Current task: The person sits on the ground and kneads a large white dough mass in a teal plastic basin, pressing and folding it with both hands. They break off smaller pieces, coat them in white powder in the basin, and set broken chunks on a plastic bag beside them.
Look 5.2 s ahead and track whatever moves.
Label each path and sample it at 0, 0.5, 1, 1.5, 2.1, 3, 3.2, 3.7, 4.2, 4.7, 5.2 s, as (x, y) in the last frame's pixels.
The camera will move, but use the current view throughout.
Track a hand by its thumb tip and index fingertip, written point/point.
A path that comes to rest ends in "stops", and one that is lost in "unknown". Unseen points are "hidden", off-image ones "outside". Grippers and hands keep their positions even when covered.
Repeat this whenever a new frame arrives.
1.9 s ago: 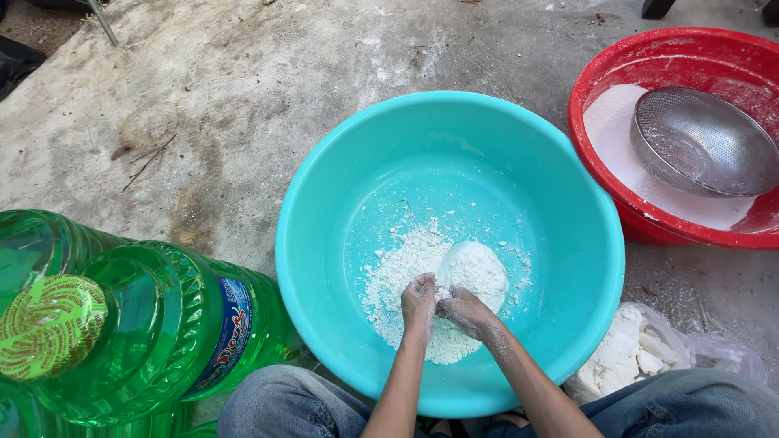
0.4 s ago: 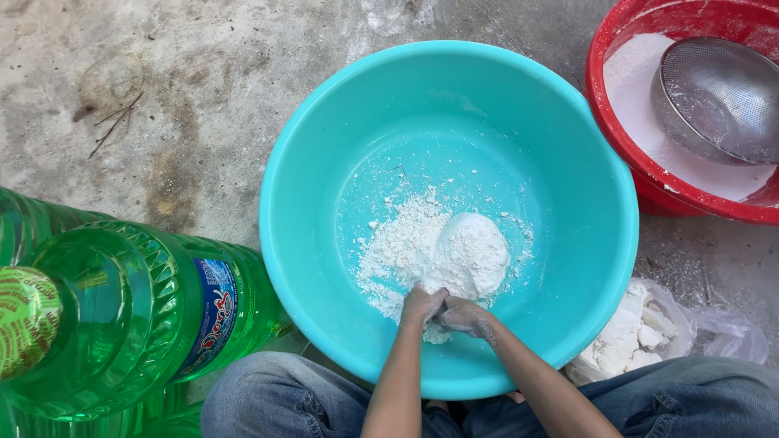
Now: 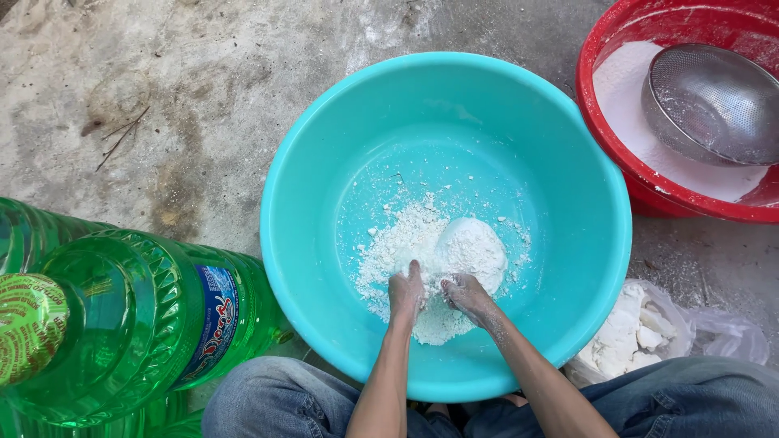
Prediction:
left hand: (417, 263)/(420, 280) (412, 265)/(411, 263) (375, 228)/(364, 223) (427, 282)/(411, 270) (408, 260)/(411, 282) (424, 271)/(420, 284) (427, 290)/(427, 284) (440, 290)/(432, 292) (447, 286)/(434, 260) (451, 256)/(441, 252) (448, 260)/(437, 256)
right hand: (441, 282)/(441, 291) (435, 318)/(439, 317) (446, 323)/(462, 321) (427, 307)/(428, 310) (428, 298)/(447, 307) (460, 299)/(468, 307) (461, 306)/(478, 312) (456, 291)/(515, 264) (465, 282)/(505, 254) (476, 271)/(500, 253) (485, 264)/(502, 248)

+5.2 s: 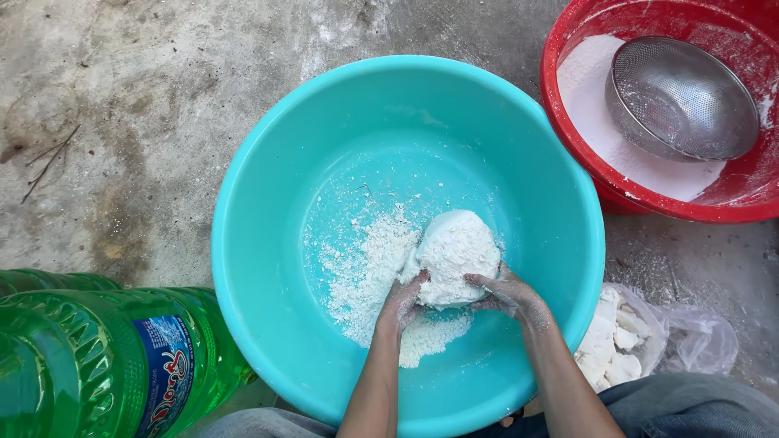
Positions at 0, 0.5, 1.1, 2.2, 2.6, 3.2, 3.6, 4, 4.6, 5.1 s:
left hand: (428, 274)/(416, 267) (409, 279)/(405, 277) (419, 283)/(436, 291) (395, 284)/(407, 280) (415, 277)/(407, 279) (421, 300)/(421, 293) (395, 273)/(404, 292) (406, 287)/(405, 290) (409, 297)/(410, 297) (433, 287)/(418, 283)
right hand: (467, 278)/(483, 256) (449, 281)/(492, 253) (445, 269)/(429, 283) (441, 270)/(425, 266) (427, 283)/(411, 281) (430, 289)/(419, 285) (433, 283)/(429, 305) (426, 298)/(425, 306) (429, 315)/(433, 325) (441, 281)/(498, 261)

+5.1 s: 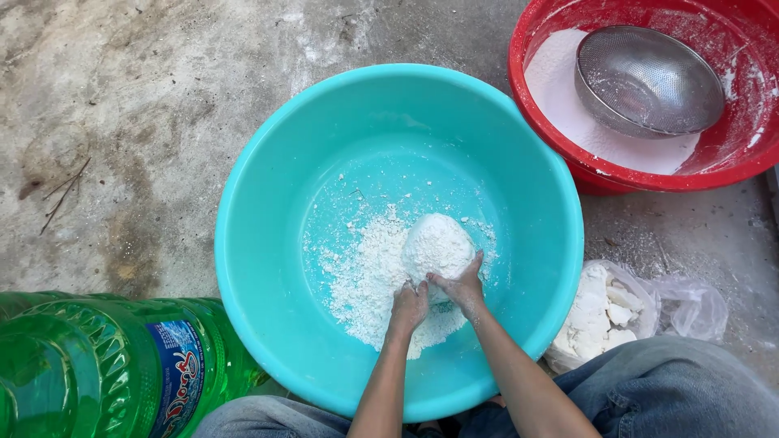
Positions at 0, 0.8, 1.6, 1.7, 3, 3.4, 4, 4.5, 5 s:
left hand: (423, 282)/(411, 281) (437, 273)/(425, 266) (426, 274)/(417, 269) (418, 280)/(414, 270) (413, 287)/(397, 266) (399, 289)/(393, 275) (371, 277)/(382, 292) (381, 266)/(392, 278) (390, 280)/(394, 276)
right hand: (429, 275)/(483, 253) (437, 265)/(472, 247) (437, 266)/(476, 238) (438, 273)/(484, 241) (442, 341)/(440, 315) (440, 299)/(444, 314) (437, 299)/(440, 310) (421, 325)/(421, 311) (418, 302)/(418, 286)

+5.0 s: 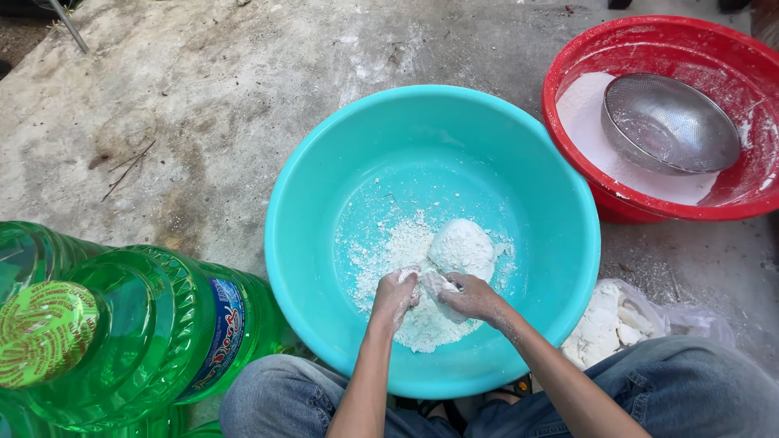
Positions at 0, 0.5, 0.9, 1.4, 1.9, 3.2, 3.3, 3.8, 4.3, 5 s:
small white dough chunk: (441, 292) (443, 287) (442, 283) (437, 286) (436, 282) (427, 282) (436, 280) hidden hidden hidden
left hand: (416, 274)/(420, 272) (413, 266)/(415, 265) (401, 256)/(407, 279) (411, 262)/(412, 265) (450, 281)/(435, 272) (417, 259)/(427, 269) (428, 257)/(438, 262) (434, 269)/(433, 281) (448, 288)/(448, 281) (439, 287)/(441, 279)
right hand: (441, 296)/(441, 283) (444, 284)/(444, 284) (442, 281)/(440, 282) (438, 291)/(436, 286) (441, 300)/(445, 293) (453, 251)/(457, 235) (451, 250)/(435, 247) (443, 271)/(424, 275) (453, 265)/(435, 275) (446, 274)/(435, 278)

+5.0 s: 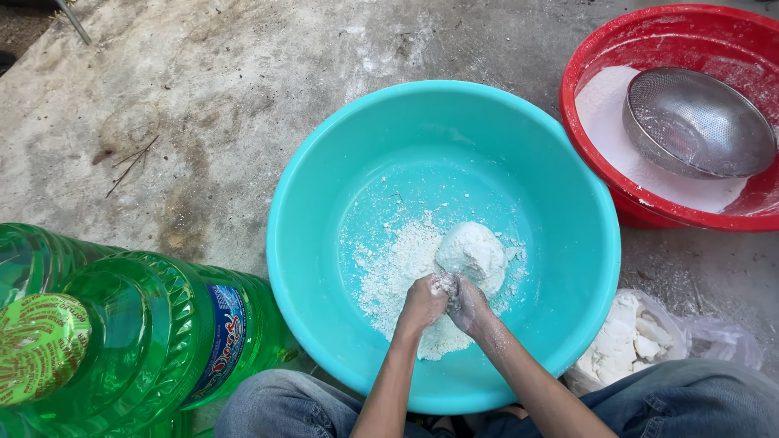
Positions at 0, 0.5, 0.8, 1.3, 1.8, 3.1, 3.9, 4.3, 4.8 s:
small white dough chunk: hidden hidden hidden hidden hidden (452, 255) (436, 264) (431, 272) (415, 268)
left hand: (445, 289)/(447, 281) (420, 262)/(425, 280) (423, 274)/(425, 269) (411, 262)/(414, 283) (416, 272)/(418, 273) (440, 261)/(431, 253) (420, 252)/(422, 256) (422, 256)/(426, 256) (403, 249)/(414, 250)
right hand: (452, 274)/(441, 277) (439, 282)/(436, 288) (445, 269)/(437, 293) (430, 283)/(429, 298) (430, 292)/(435, 303) (455, 258)/(452, 237) (442, 255)/(431, 251) (452, 251)/(442, 254) (448, 260)/(439, 275)

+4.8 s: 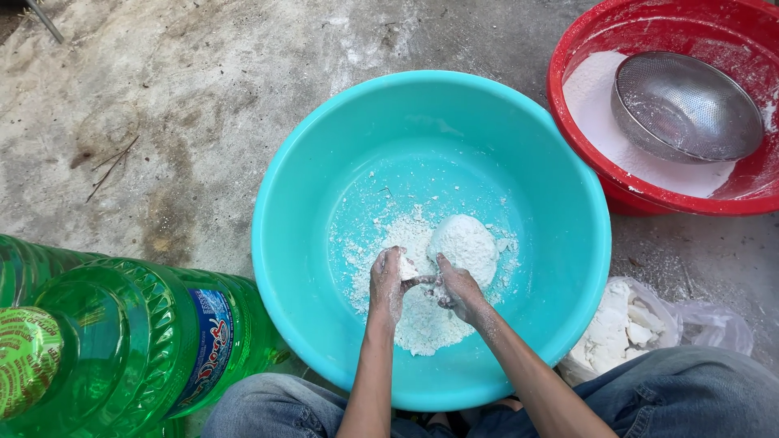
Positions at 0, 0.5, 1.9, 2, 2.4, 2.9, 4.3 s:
small white dough chunk: (407, 266) (401, 265) (400, 262) (402, 265) (414, 267) (428, 269) hidden
left hand: (393, 248)/(405, 249) (388, 245)/(398, 248) (415, 258)/(416, 256) (418, 260)/(419, 261) (419, 264)/(425, 265) (436, 267)/(428, 252) (412, 259)/(414, 269)
right hand: (440, 258)/(431, 273) (436, 268)/(432, 278) (424, 276)/(418, 289) (422, 280)/(414, 280) (433, 266)/(420, 264) (442, 252)/(417, 260) (430, 259)/(419, 264)

